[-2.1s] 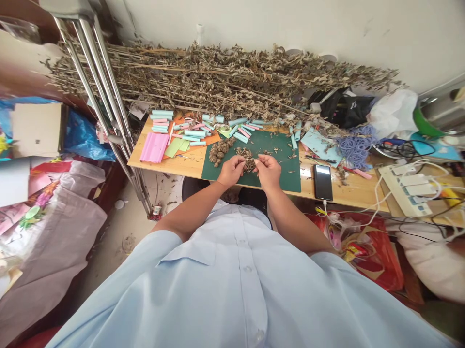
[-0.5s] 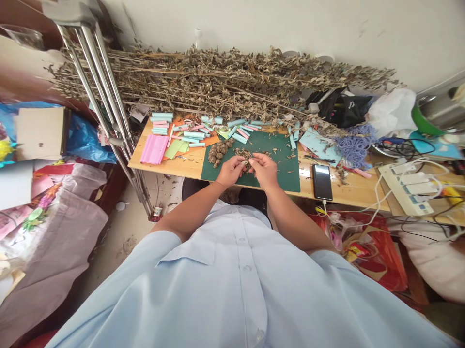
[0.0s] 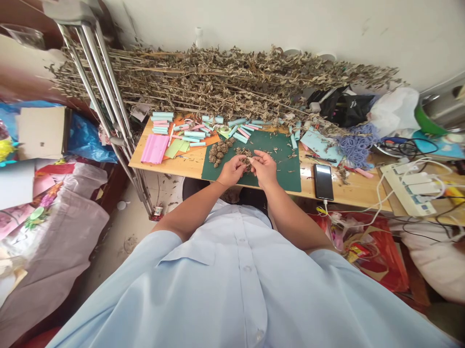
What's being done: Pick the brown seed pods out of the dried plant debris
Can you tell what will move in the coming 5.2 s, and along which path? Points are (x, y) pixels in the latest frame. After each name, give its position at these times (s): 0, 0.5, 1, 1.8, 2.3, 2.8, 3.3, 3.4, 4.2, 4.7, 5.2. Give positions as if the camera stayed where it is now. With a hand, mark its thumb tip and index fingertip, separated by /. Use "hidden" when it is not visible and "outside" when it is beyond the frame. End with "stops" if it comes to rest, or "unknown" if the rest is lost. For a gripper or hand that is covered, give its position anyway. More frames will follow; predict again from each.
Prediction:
right hand: (250, 158)/(254, 152) (247, 163)/(251, 155) (247, 163)/(251, 155) (248, 163)/(251, 157) (252, 159)/(253, 157) (250, 160)/(251, 160) (250, 161)/(250, 160) (250, 161)/(250, 160) (244, 184)/(243, 184) (246, 163)/(249, 157) (248, 162)/(251, 156)

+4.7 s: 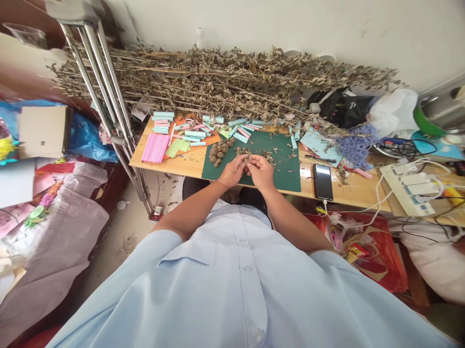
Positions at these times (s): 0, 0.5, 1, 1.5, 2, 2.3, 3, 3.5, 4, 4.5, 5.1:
left hand: (245, 163)/(248, 157) (244, 164)/(248, 157) (244, 163)/(246, 160) (247, 163)/(247, 168) (246, 165)/(248, 168) (245, 164)/(245, 167) (243, 161)/(245, 159) stops
right hand: (246, 162)/(249, 157) (248, 161)/(251, 156) (250, 159)/(253, 154) (248, 159)/(250, 156) (250, 162)/(250, 154) (249, 162)/(250, 155) (256, 159)/(254, 156) (252, 160)/(252, 153) stops

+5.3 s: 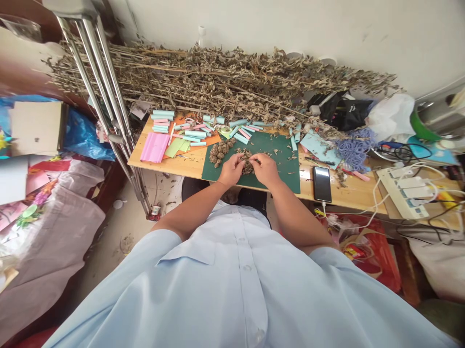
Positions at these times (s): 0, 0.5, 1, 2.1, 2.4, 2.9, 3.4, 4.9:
clump of dried plant debris: (247, 163) (246, 163) (245, 160) (247, 163) (246, 161) (254, 162) stops
left hand: (243, 162)/(244, 156) (244, 161)/(245, 167) (245, 162)/(244, 170) (245, 161)/(248, 160) (245, 161)/(247, 166) (246, 161)/(243, 170) (247, 163)/(245, 171) (253, 171)/(252, 172)
right hand: (252, 161)/(249, 161) (250, 162)/(248, 158) (251, 163)/(245, 156) (255, 160)/(252, 158) (254, 168)/(250, 167) (281, 172)/(277, 170) (274, 166)/(270, 164) (260, 172)/(257, 164)

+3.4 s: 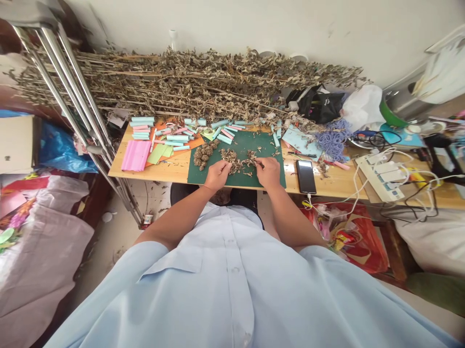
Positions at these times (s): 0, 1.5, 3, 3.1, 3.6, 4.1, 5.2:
left hand: (230, 164)/(230, 172) (238, 172)/(238, 172) (237, 171)/(236, 171) (237, 172)/(236, 171) (240, 176)/(236, 178) (244, 190)/(235, 190) (237, 172)/(236, 176)
right hand: (258, 165)/(254, 162) (245, 172)/(241, 164) (245, 170)/(240, 166) (245, 169)/(241, 166) (244, 170)/(239, 167) (243, 170)/(239, 167) (259, 158)/(255, 154)

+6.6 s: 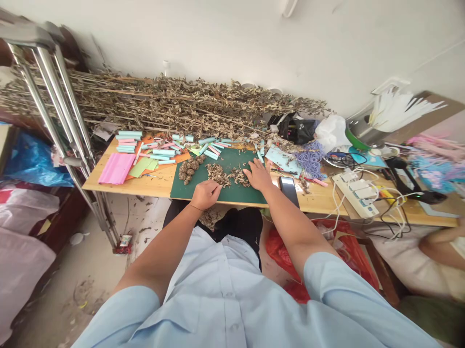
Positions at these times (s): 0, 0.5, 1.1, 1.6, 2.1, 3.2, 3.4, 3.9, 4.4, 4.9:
left hand: (221, 187)/(219, 192) (221, 187)/(219, 192) (222, 186)/(219, 192) (221, 186)/(219, 192) (222, 187)/(221, 192) (230, 186)/(233, 183) (230, 186)/(234, 182) (231, 187)/(232, 189) (231, 187)/(231, 177) (228, 185)/(230, 190)
right hand: (245, 169)/(248, 163) (245, 175)/(247, 169) (244, 171)/(247, 165) (248, 172)/(245, 169) (239, 180)/(237, 180) (234, 184)/(231, 182) (234, 184)/(231, 183) (233, 187)/(232, 188) (239, 181)/(237, 183) (235, 183)/(233, 185)

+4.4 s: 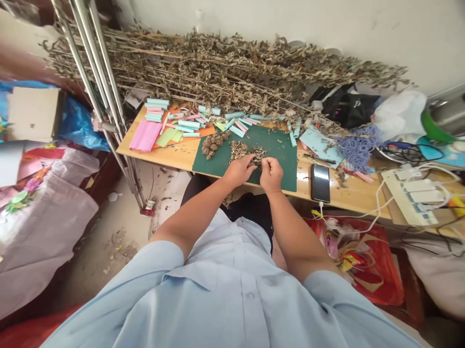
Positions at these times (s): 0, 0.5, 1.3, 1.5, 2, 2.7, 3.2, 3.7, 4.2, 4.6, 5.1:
small dried plant sprig: hidden hidden hidden hidden hidden (257, 151) (254, 161) (254, 164) stops
left hand: (254, 166)/(255, 156) (250, 164)/(252, 169) (250, 164)/(254, 162) (251, 165)/(254, 165) (251, 164)/(254, 166) (251, 166)/(254, 168) stops
right hand: (264, 161)/(261, 163) (259, 163)/(256, 165) (274, 170)/(267, 173) (255, 194)/(251, 195) (253, 188)/(250, 187) (258, 153)/(258, 146) (256, 158)/(258, 153) (257, 164)/(259, 155) (257, 165)/(259, 156) stops

